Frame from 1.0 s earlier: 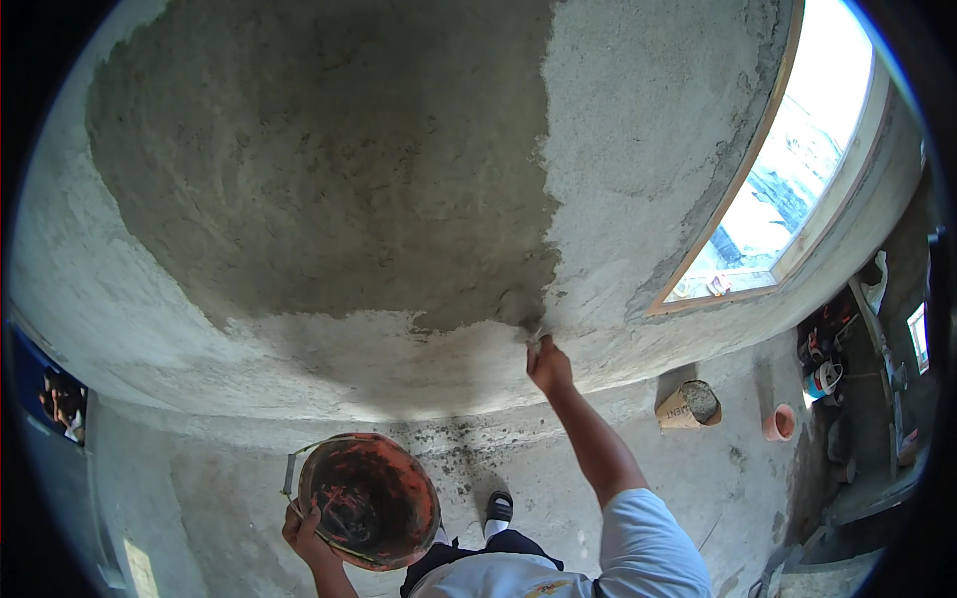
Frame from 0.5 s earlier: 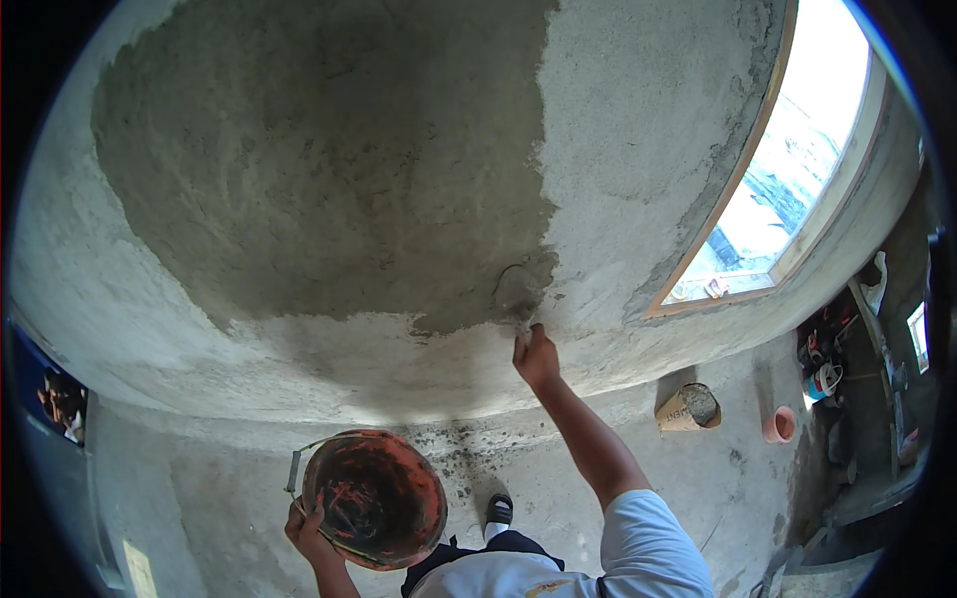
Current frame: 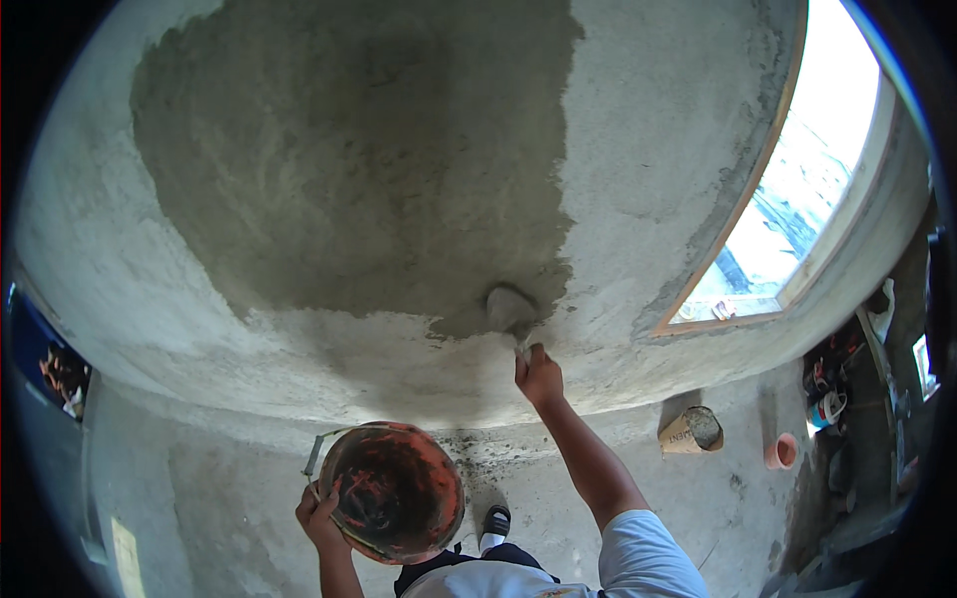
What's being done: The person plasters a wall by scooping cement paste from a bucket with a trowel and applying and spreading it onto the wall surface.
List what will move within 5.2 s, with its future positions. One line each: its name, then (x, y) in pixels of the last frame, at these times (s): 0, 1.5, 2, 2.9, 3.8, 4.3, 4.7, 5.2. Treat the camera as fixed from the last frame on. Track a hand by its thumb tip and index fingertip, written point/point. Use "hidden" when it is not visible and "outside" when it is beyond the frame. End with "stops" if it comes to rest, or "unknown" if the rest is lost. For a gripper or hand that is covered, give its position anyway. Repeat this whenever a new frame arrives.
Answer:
cement-stained orange bucket: (390, 492) (318, 436) (321, 445) (341, 431) (340, 468) (337, 472) (349, 471) (341, 476)
metal trowel: (513, 318) (366, 459) (341, 458) (383, 442) (456, 352) (459, 379) (450, 354) (453, 342)
left hand: (334, 499)/(331, 478) (283, 430)/(270, 439) (298, 440)/(279, 443) (289, 414)/(293, 395) (295, 463)/(292, 453) (293, 471)/(288, 466) (305, 467)/(302, 457) (300, 474)/(296, 465)
right hand: (518, 355)/(531, 350) (410, 501)/(411, 475) (365, 483)/(365, 474) (427, 470)/(411, 483) (475, 385)/(484, 378) (474, 413)/(486, 410) (466, 386)/(477, 378) (474, 377)/(486, 371)

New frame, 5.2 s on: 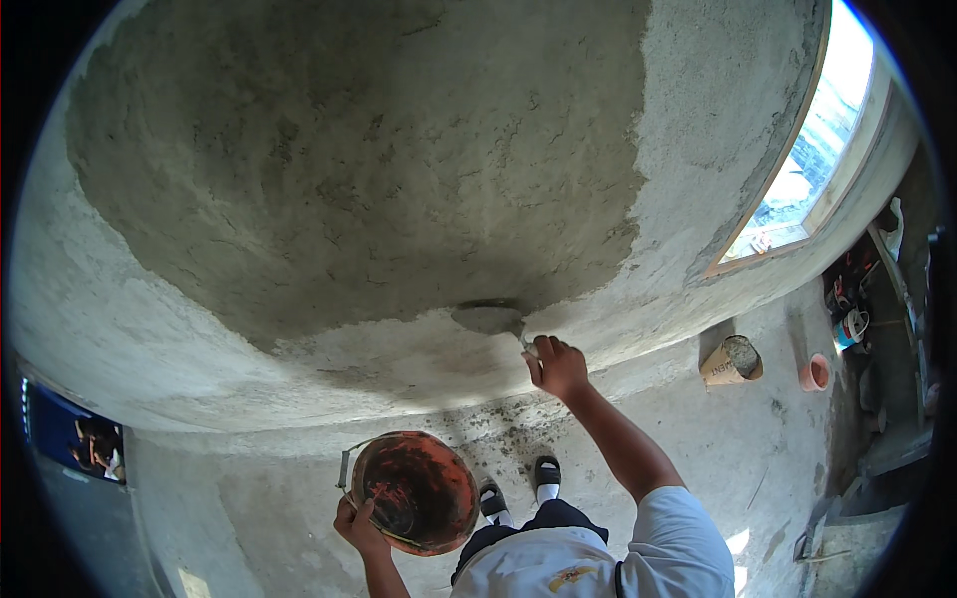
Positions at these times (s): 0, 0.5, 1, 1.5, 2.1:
cement-stained orange bucket: (414, 493) (406, 505) (403, 507) (403, 510) (415, 506)
metal trowel: (498, 323) (510, 332) (506, 330) (511, 338) (517, 308)
left hand: (372, 504)/(365, 495) (361, 517)/(355, 508) (358, 522)/(350, 511) (359, 523)/(352, 515) (371, 519)/(364, 511)
right hand: (528, 355)/(540, 346) (521, 366)/(530, 361) (508, 367)/(516, 367) (511, 374)/(520, 372) (521, 346)/(534, 340)

